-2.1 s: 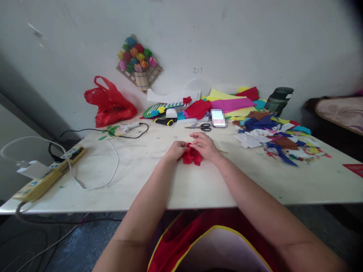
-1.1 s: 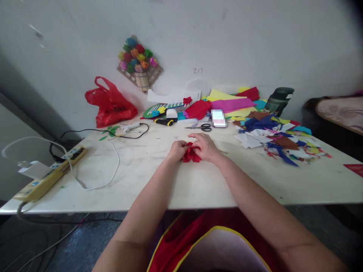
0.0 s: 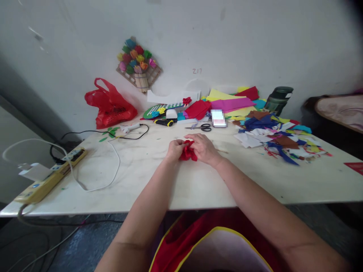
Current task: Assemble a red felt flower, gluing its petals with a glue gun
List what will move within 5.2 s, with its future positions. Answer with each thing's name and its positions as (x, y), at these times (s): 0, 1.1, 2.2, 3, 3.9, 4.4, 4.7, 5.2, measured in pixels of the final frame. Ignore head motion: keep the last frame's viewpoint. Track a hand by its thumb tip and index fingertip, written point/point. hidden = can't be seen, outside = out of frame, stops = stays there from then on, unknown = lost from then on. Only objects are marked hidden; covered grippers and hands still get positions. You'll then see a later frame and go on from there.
left hand: (191, 143)/(187, 146) (191, 145)/(189, 146) (192, 140)/(189, 140) (194, 145)/(193, 137) (193, 145)/(191, 137) (193, 144)/(191, 148) stops
right hand: (194, 147)/(189, 152) (195, 147)/(189, 151) (195, 142)/(196, 141) (197, 144)/(195, 144) (198, 145)/(194, 145) (197, 146)/(193, 147) (196, 146)/(191, 148) (194, 146)/(191, 149)

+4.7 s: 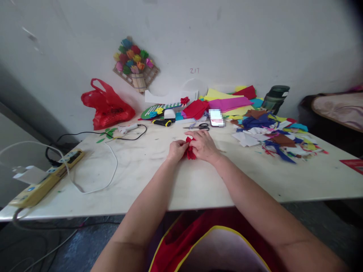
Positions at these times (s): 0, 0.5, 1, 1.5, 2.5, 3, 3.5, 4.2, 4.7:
left hand: (189, 144)/(188, 147) (189, 142)/(187, 145) (189, 141)/(187, 145) (190, 140)/(186, 145) (189, 140)/(186, 143) (190, 140)/(188, 143) (191, 140)/(189, 145) (190, 138)/(187, 143) (190, 137)/(187, 142)
right hand: (193, 146)/(189, 148) (192, 146)/(189, 149) (192, 145)/(188, 146) (191, 145)/(188, 149) (195, 141)/(192, 140) (195, 142)/(192, 142) (192, 145)/(191, 146) (191, 146)/(188, 147) (190, 144)/(187, 147)

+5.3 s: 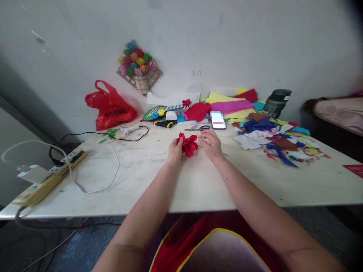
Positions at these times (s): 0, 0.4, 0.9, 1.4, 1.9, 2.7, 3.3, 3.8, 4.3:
red felt flower: (189, 144) (190, 146) (190, 148) (192, 150) (192, 154) (191, 154) (189, 152) (191, 149) (190, 148)
thin wooden stick: (200, 144) (200, 144) (207, 147) (214, 150) (222, 153) (221, 153) (221, 153) hidden hidden
left hand: (184, 135)/(184, 140) (185, 136)/(185, 140) (189, 137)/(187, 143) (192, 139)/(187, 145) (193, 144)/(190, 150) (193, 144)/(189, 149) (191, 141)/(188, 148) (190, 140)/(187, 147) (188, 138)/(186, 144)
right hand: (200, 138)/(198, 139) (199, 140)/(197, 137) (194, 144)/(195, 143) (197, 145)/(196, 146) (195, 148)/(193, 149) (192, 149)/(191, 147) (192, 148)/(191, 150) (198, 141)/(196, 140) (196, 145)/(195, 144)

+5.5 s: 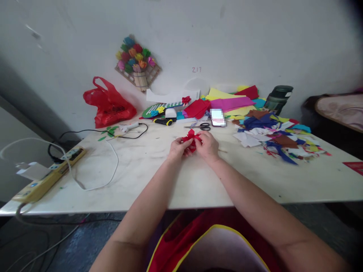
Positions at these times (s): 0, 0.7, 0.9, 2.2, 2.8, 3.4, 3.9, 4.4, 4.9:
red felt flower: (191, 142) (191, 140) (189, 140) (192, 144) (188, 142) (188, 144) (186, 148) stops
thin wooden stick: (221, 151) (222, 151) hidden hidden (199, 141) (199, 140) (200, 138) (205, 135) (198, 132)
left hand: (195, 138)/(191, 140) (187, 143)/(187, 137) (186, 142)/(186, 138) (189, 138)/(185, 139) (184, 138)/(182, 138) (183, 139)/(181, 142) (158, 131)/(167, 134) (157, 136)/(157, 136) (161, 137)/(159, 135)
right hand: (197, 138)/(195, 140) (200, 132)/(194, 137) (200, 133)/(194, 137) (196, 141)/(195, 139) (203, 143)/(201, 143) (204, 144)/(202, 141) (206, 144)/(203, 142) (206, 140)/(206, 141) (200, 135)/(199, 137)

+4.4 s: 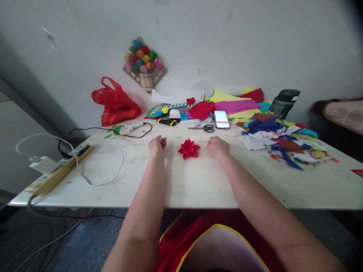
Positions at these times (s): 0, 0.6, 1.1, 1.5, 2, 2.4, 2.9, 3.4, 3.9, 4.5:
red felt flower: (189, 149) (189, 149) (189, 149) (190, 147) (193, 148) (192, 149) (191, 149) (192, 143) (183, 131) (183, 131)
thin wooden stick: (208, 137) (202, 134) (202, 136) (199, 138) (196, 138) (194, 138) (196, 137) (200, 129) (203, 130) hidden
left hand: (161, 136)/(161, 136) (165, 137)/(164, 135) (185, 143)/(182, 145) (184, 145)/(184, 144) (188, 145)/(188, 144) (191, 141)/(189, 142) (187, 137)/(186, 141) (192, 143)/(187, 141) (174, 130)/(173, 131) (190, 144)/(188, 141)
right hand: (209, 141)/(209, 142) (204, 137)/(202, 138) (203, 138)/(201, 138) (199, 137)/(200, 142) (195, 141)/(197, 143) (193, 140)/(199, 143) (194, 140)/(200, 143) (200, 132)/(200, 132) (207, 134)/(206, 135) (203, 143)/(203, 145)

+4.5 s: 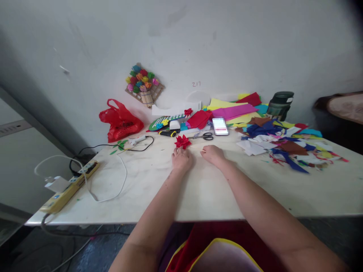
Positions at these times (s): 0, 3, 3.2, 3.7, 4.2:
red felt flower: (182, 142) (195, 156) stops
left hand: (190, 154)/(189, 150) (186, 147)/(189, 149) unknown
right hand: (203, 152)/(203, 154) (205, 152)/(204, 154) (203, 150)/(203, 152) (204, 142)/(204, 149) (205, 146)/(204, 150)

